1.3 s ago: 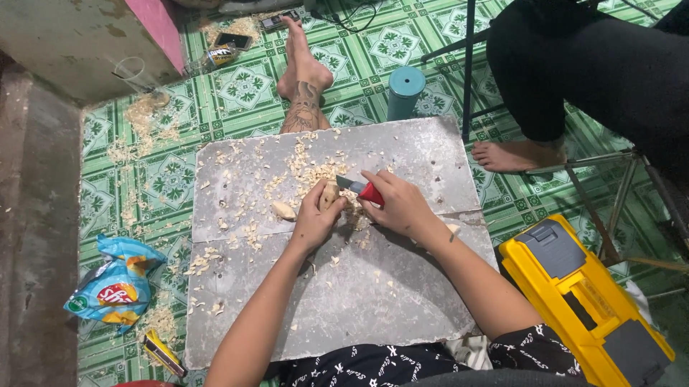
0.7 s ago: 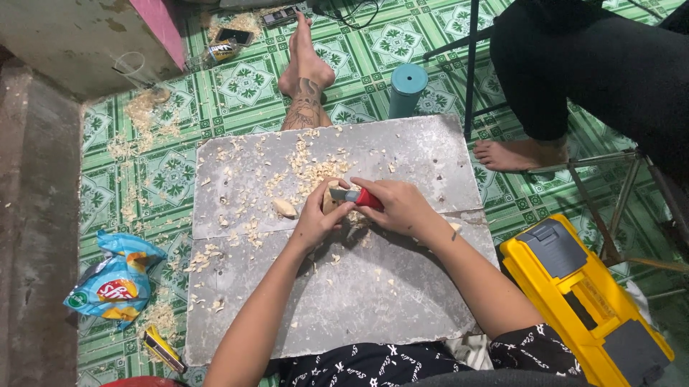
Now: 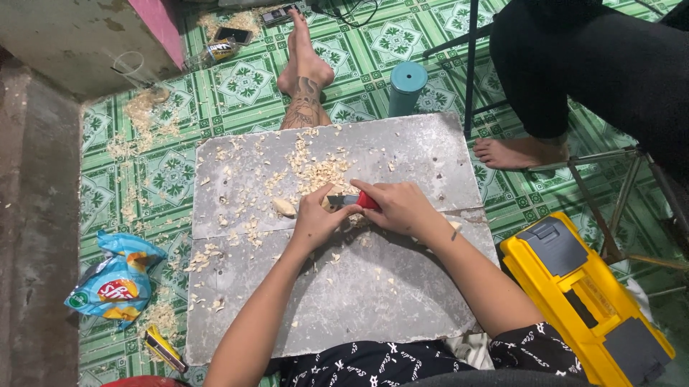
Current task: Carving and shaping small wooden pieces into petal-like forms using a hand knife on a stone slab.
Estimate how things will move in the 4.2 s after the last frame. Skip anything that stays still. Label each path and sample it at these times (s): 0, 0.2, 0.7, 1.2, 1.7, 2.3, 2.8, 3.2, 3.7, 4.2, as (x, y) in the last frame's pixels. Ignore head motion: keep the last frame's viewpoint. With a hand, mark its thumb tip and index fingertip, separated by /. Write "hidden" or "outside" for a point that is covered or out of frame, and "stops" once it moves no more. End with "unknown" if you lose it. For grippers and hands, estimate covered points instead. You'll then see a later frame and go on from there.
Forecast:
red-handled carving knife: (358, 200) (358, 197) (359, 200) (360, 205) (359, 199) (360, 201) (360, 205) (360, 204) (360, 198) (371, 183)
left hand: (361, 209)/(339, 209) (361, 205)/(337, 205) (355, 205)/(333, 198) (364, 219)/(347, 210) (362, 210)/(340, 206) (364, 210)/(336, 191) (363, 219)/(347, 211) (363, 214)/(340, 211) (363, 210)/(339, 201) (352, 204)/(337, 198)
right hand: (365, 214)/(351, 183) (363, 211)/(352, 179) (366, 214)/(355, 183) (367, 218)/(353, 189) (361, 212)/(356, 184) (365, 213)/(360, 191) (367, 219)/(360, 194) (363, 215)/(360, 191) (367, 214)/(364, 183) (370, 200)/(375, 171)

